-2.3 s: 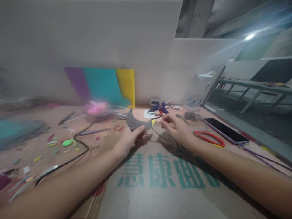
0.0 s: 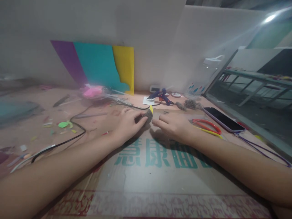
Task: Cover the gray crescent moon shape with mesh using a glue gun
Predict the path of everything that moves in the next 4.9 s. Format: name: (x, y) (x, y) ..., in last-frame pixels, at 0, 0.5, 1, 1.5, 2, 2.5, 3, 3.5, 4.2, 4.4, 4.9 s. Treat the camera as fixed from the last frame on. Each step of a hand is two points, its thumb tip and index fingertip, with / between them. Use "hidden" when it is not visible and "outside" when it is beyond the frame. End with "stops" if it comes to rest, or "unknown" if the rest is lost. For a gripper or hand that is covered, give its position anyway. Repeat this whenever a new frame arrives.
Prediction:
gray twine-wrapped crescent moon: (147, 116) (148, 117) (148, 120) (150, 118) (149, 119) (148, 119) (151, 123) (150, 114) (135, 112) stops
left hand: (147, 118)/(148, 117) (146, 117)/(147, 120) (144, 115)/(146, 119) (149, 122)/(148, 123) (147, 118)/(149, 113) (147, 119)/(150, 110) (149, 122)/(157, 116) (147, 114)/(138, 96) (149, 117)/(146, 121) stops
right hand: (158, 126)/(156, 125) (168, 105)/(163, 105) (153, 124)/(152, 121) (155, 122)/(154, 123) (158, 118)/(156, 116) (157, 120)/(154, 121) (159, 116)/(159, 118) (162, 112)/(162, 117) (158, 113)/(161, 122) (157, 114)/(159, 122) (156, 116)/(157, 123)

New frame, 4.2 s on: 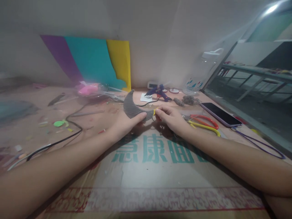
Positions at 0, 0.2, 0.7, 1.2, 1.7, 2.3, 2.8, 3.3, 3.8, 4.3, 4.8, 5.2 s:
gray twine-wrapped crescent moon: (131, 109) (132, 107) (131, 107) (128, 105) (116, 101) (123, 103) (130, 106) (130, 106) (131, 106) (132, 106) (133, 108) (133, 109)
left hand: (146, 113)/(143, 118) (145, 112)/(141, 119) (145, 113)/(142, 118) (141, 109)/(141, 111) (132, 100)/(130, 100) (138, 104)/(138, 105) (143, 109)/(143, 109) (143, 111)/(145, 112) (144, 111)/(145, 109) (147, 113)/(148, 116) (150, 121)/(151, 116) (149, 122)/(148, 120)
right hand: (155, 109)/(159, 118) (154, 110)/(156, 118) (153, 113)/(154, 120) (150, 123)/(146, 124) (170, 135)/(168, 133) (157, 112)/(154, 108) (146, 124)/(146, 129) (150, 124)/(150, 126) (155, 111)/(155, 112) (153, 114)/(155, 116) stops

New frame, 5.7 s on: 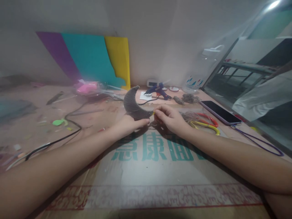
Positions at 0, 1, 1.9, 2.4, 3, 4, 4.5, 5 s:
left hand: (149, 120)/(147, 120) (152, 121)/(153, 114) (152, 117)/(150, 119) (153, 118)/(152, 116) (152, 119)/(152, 114) (151, 121)/(151, 120) (145, 112)/(144, 114) (142, 110)/(142, 113)
right hand: (155, 111)/(155, 116) (154, 112)/(154, 115) (154, 112)/(154, 116) (154, 112)/(154, 116) (153, 112)/(154, 116) (153, 113)/(153, 116) (160, 103)/(153, 110) (160, 108)/(160, 103)

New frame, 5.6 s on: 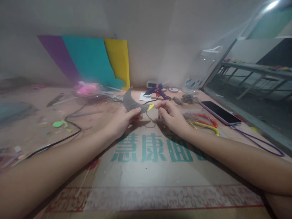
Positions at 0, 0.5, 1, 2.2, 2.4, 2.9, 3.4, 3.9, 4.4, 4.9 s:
gray twine-wrapped crescent moon: (131, 104) (131, 104) (129, 104) (149, 120) (144, 115) (144, 116) (142, 124) (151, 126) (145, 122) (144, 123)
left hand: (142, 108)/(141, 111) (141, 109)/(141, 112) (141, 108)/(140, 114) (147, 121)/(149, 121) (144, 115)/(145, 117) (142, 113)/(144, 110) (149, 125)/(149, 125) (150, 125)/(151, 126) (146, 114)/(147, 116) (146, 113)/(146, 115)
right hand: (159, 110)/(156, 108) (160, 113)/(158, 108) (151, 117)/(150, 116) (154, 110)/(155, 117) (154, 112)/(152, 114) (152, 121)/(150, 123) (152, 129)/(152, 128) (154, 113)/(153, 113) (152, 117)/(152, 116) (155, 114)/(155, 113)

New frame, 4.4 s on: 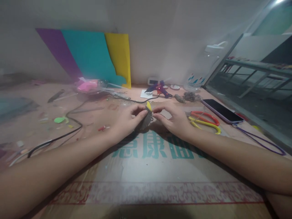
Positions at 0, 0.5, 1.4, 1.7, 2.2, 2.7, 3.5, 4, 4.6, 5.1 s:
left hand: (147, 111)/(148, 113) (147, 110)/(147, 112) (147, 113)/(149, 100) (147, 113)/(147, 100) (147, 114)/(149, 102) (146, 112)/(148, 102) (144, 108)/(143, 110) (145, 109)/(143, 111) (144, 114)/(146, 106) (144, 111)/(147, 104)
right hand: (154, 114)/(154, 113) (157, 111)/(156, 110) (155, 114)/(153, 111) (155, 113)/(155, 113) (154, 114)/(154, 115) (154, 116)/(153, 116) (153, 117)/(153, 119) (152, 120)/(151, 123) (153, 117)/(154, 120) (153, 118)/(153, 121)

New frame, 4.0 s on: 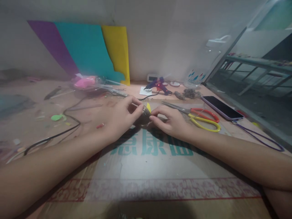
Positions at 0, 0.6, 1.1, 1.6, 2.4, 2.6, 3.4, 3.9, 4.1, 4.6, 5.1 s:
gray twine-wrapped crescent moon: (144, 116) (147, 113) (145, 114) (146, 114) (147, 115) (146, 115) (144, 100) (132, 100) (134, 101) (129, 99) (131, 96)
left hand: (144, 106)/(142, 108) (143, 111)/(145, 103) (143, 108)/(146, 101) (146, 109)/(146, 106) (146, 110)/(148, 114) (146, 109)/(148, 114) (153, 123)/(150, 124) (146, 106)/(143, 114) (146, 108)/(144, 114) (140, 103)/(137, 110) (141, 101)/(139, 110)
right hand: (151, 117)/(151, 120) (153, 114)/(153, 117) (152, 115)/(152, 118) (151, 116)/(151, 118) (150, 113)/(150, 116) (150, 114)/(149, 117) (156, 101)/(158, 105) (157, 100)/(161, 104) (154, 111)/(150, 98) (159, 111)/(156, 112) (170, 97)/(170, 99)

